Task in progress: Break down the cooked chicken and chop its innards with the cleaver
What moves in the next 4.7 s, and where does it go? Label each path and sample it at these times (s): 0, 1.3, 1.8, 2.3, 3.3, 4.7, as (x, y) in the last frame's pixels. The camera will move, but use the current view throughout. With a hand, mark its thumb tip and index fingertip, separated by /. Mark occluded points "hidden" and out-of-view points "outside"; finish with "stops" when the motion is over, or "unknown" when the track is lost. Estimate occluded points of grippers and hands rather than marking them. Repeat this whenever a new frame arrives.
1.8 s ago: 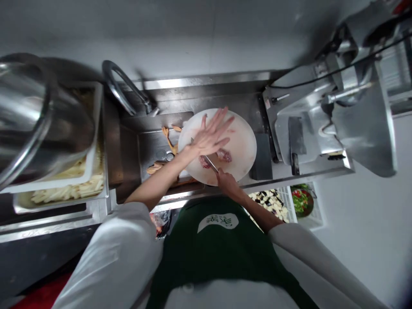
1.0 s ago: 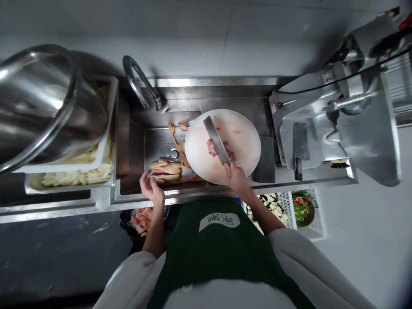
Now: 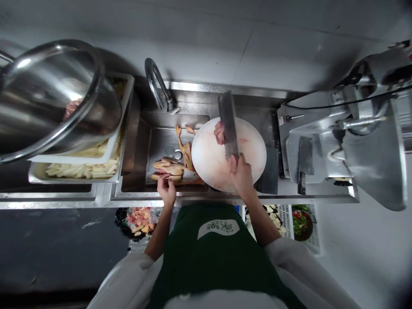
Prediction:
steel cleaver: (229, 127) (229, 150) (224, 159) (215, 154) (221, 157) (216, 159)
reddish chunk of innards: (220, 132) (204, 155) (210, 159) (214, 162) (215, 168) (214, 172)
left hand: (170, 178)/(169, 175) (212, 157)/(208, 154) unknown
right hand: (232, 158)/(232, 157) (234, 165)/(230, 163) (230, 176)/(230, 171) (221, 179)/(222, 174) (226, 174)/(225, 175) (220, 180)/(220, 177)

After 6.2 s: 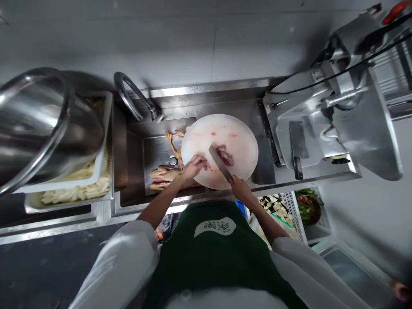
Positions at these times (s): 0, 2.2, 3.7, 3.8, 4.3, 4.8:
steel cleaver: (220, 163) (230, 159) (213, 170) (212, 172) (206, 167) (209, 171)
pinkish-red chunk of innards: (227, 158) (190, 145) (203, 171) (202, 172) (203, 171) (194, 173)
left hand: (203, 163)/(206, 163) (195, 147)/(193, 144) (204, 173)/(206, 172) (204, 173)/(206, 172) (203, 171)/(205, 170) (195, 149)/(184, 127)
right hand: (231, 180)/(232, 182) (239, 180)/(238, 181) (228, 185)/(230, 186) (229, 186)/(231, 187) (221, 179)/(223, 179) (219, 181)/(221, 180)

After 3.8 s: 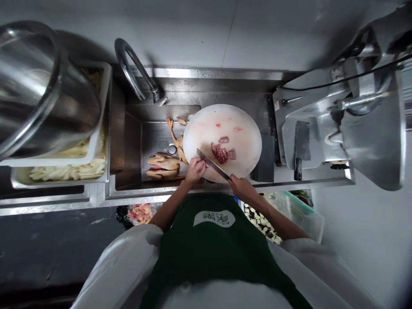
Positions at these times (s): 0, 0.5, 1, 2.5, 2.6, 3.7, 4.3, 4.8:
steel cleaver: (213, 165) (207, 159) (210, 163) (243, 98) (203, 141) (210, 154) (197, 142) (197, 126)
pinkish-red chunk of innards: (203, 164) (204, 162) (198, 163) (219, 110) (197, 145) (202, 155) stops
left hand: (205, 165)/(207, 164) (204, 163)/(206, 162) (202, 138)/(193, 113) (149, 177)/(148, 172) (157, 170)/(159, 167) (192, 160)/(195, 162) (193, 162)/(194, 161) (175, 166)/(176, 167)
right hand: (229, 181)/(231, 181) (222, 173)/(223, 173) (220, 174)/(221, 173) (228, 154)/(229, 153) (214, 160)/(213, 160) (221, 171)/(223, 170) (206, 163)/(206, 164) (210, 154)/(211, 153)

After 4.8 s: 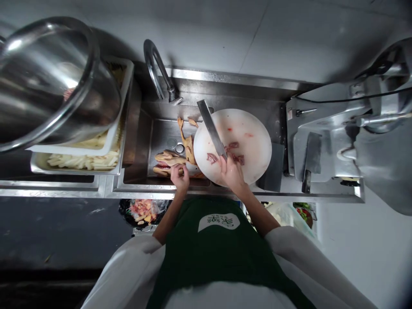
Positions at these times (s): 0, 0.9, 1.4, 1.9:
steel cleaver: (211, 130) (231, 113) (227, 125) (264, 153)
left hand: (185, 167)/(185, 167) (202, 164)/(204, 163) (219, 159)/(220, 156) (228, 139)/(231, 139)
right hand: (221, 158)/(222, 157) (232, 146)/(232, 146) (233, 142)/(232, 147) (262, 170)/(257, 174)

